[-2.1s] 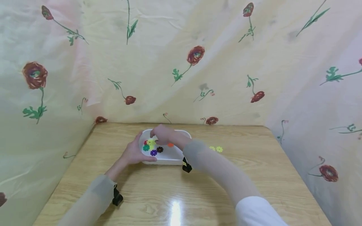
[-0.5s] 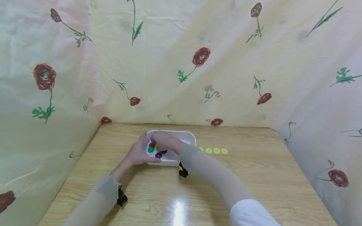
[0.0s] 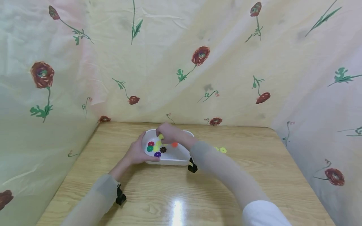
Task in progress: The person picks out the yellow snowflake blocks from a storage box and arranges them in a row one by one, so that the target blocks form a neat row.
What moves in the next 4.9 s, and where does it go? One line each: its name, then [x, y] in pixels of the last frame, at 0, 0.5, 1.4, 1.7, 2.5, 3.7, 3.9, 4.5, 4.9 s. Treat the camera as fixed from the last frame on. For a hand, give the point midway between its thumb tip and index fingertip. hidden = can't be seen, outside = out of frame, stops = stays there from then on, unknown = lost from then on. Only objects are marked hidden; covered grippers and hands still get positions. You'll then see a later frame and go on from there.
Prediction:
yellow snowflake block: [161, 136] [185, 125] [216, 130] [224, 133] [230, 141] [231, 150] stops
right hand: [165, 139] [189, 127] [220, 130] [228, 135] [234, 142] [235, 150] [235, 151] [232, 145] [220, 133]

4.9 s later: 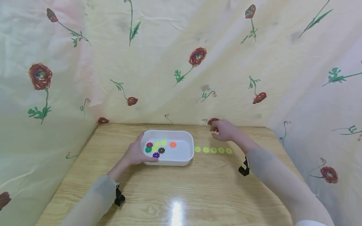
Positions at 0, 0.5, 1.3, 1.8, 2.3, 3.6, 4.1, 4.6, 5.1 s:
yellow snowflake block: [164, 143] [164, 143] [164, 143] [164, 143] hidden [162, 144] [163, 143] [169, 136] [178, 131]
right hand: [218, 133] [202, 127] [177, 128] [167, 134] [163, 140] [169, 145] [169, 146] [173, 138] [183, 133]

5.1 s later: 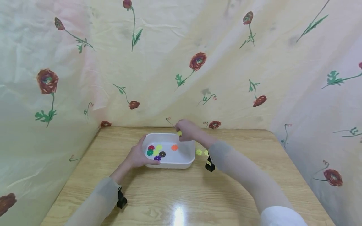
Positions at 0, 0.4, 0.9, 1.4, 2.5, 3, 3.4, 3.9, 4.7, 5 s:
yellow snowflake block: [179, 133] [188, 131] [199, 131] [208, 132] [227, 137] [232, 142] [235, 145] [236, 151] [236, 153] [238, 154]
right hand: [184, 136] [193, 133] [204, 133] [214, 133] [232, 139] [238, 143] [241, 146] [241, 152] [242, 154] [241, 143]

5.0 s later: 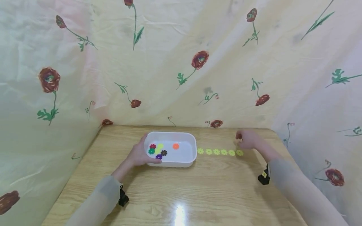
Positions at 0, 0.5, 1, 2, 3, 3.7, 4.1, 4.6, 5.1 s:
right hand: [243, 142] [228, 128] [209, 127] [175, 136] [166, 146] [166, 147] [164, 146] [166, 149] [167, 147]

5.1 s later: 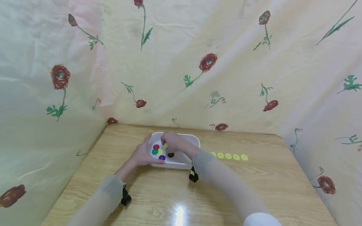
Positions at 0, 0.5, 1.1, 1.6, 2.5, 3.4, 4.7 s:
yellow snowflake block: [166, 145] [177, 137] [194, 134] [212, 133] [231, 137] [242, 143] [252, 157]
right hand: [171, 148] [181, 139] [199, 135] [217, 135] [237, 138] [248, 144] [259, 160]

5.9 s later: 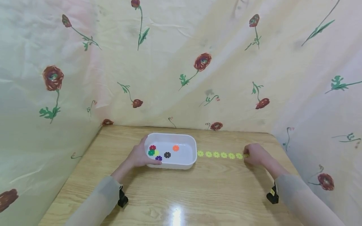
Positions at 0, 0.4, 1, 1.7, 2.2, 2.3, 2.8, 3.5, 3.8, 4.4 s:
right hand: [252, 157] [251, 142] [231, 133] [205, 129] [191, 132] [188, 132] [177, 137] [165, 145] [161, 151] [160, 153]

